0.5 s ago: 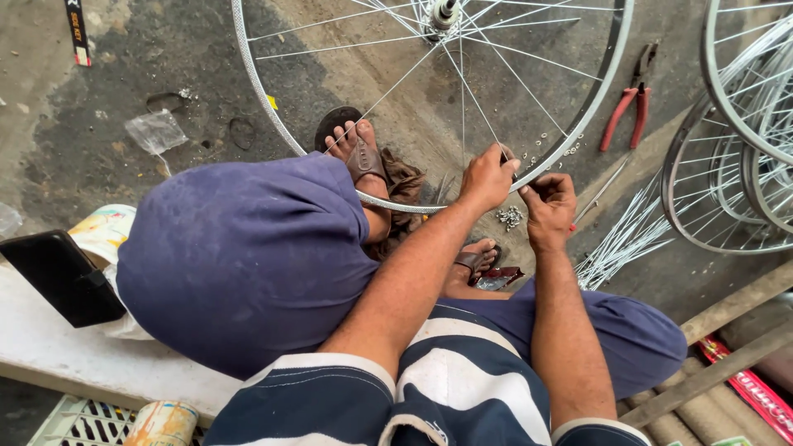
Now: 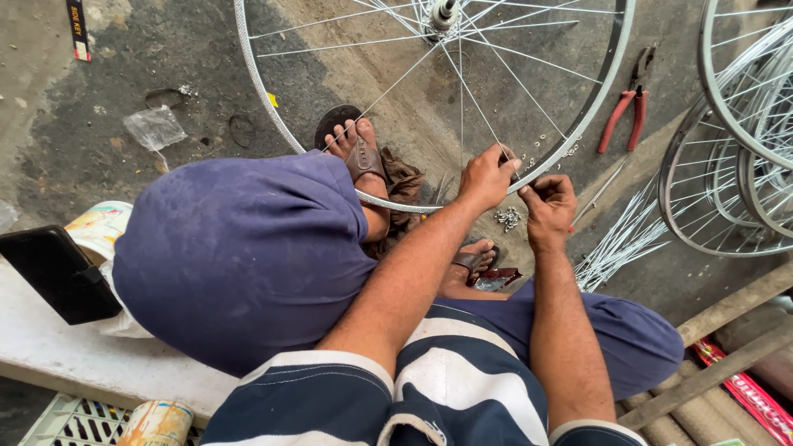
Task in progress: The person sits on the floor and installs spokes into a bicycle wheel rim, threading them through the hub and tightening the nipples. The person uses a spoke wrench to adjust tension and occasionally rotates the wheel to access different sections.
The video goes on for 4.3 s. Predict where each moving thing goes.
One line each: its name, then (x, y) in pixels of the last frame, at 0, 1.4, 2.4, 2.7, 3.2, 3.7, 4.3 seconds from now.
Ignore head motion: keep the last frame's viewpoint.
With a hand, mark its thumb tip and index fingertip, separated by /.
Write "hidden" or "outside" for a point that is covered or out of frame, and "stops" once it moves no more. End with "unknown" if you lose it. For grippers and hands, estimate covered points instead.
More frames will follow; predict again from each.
silver spoked bicycle wheel: (444, 17) (433, 22) (430, 10) (432, 17) (435, 19) (431, 5) (420, 12)
left hand: (518, 161)/(510, 161) (507, 170)/(494, 171) (517, 162)/(505, 164) (519, 169)/(503, 171) (520, 169)/(507, 169) (523, 158)/(507, 161) (522, 153)/(503, 160)
right hand: (523, 186)/(539, 183) (512, 194)/(518, 181) (564, 153)/(568, 149) (563, 148)/(566, 146) (563, 149)/(566, 147) (565, 163)/(566, 154) (518, 195)/(530, 202)

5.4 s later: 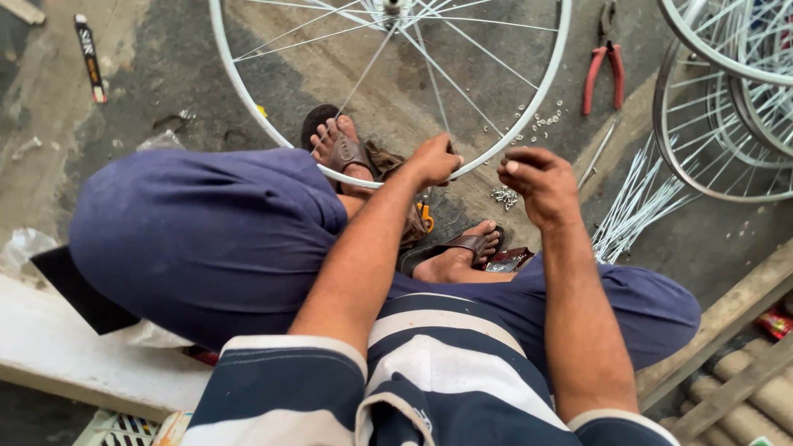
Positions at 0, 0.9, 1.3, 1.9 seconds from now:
small metal spoke nipple: (503, 166) (490, 156) stops
left hand: (460, 159)/(451, 152) (479, 138)/(475, 128) stops
right hand: (512, 166)/(513, 155) (488, 158)/(503, 153) stops

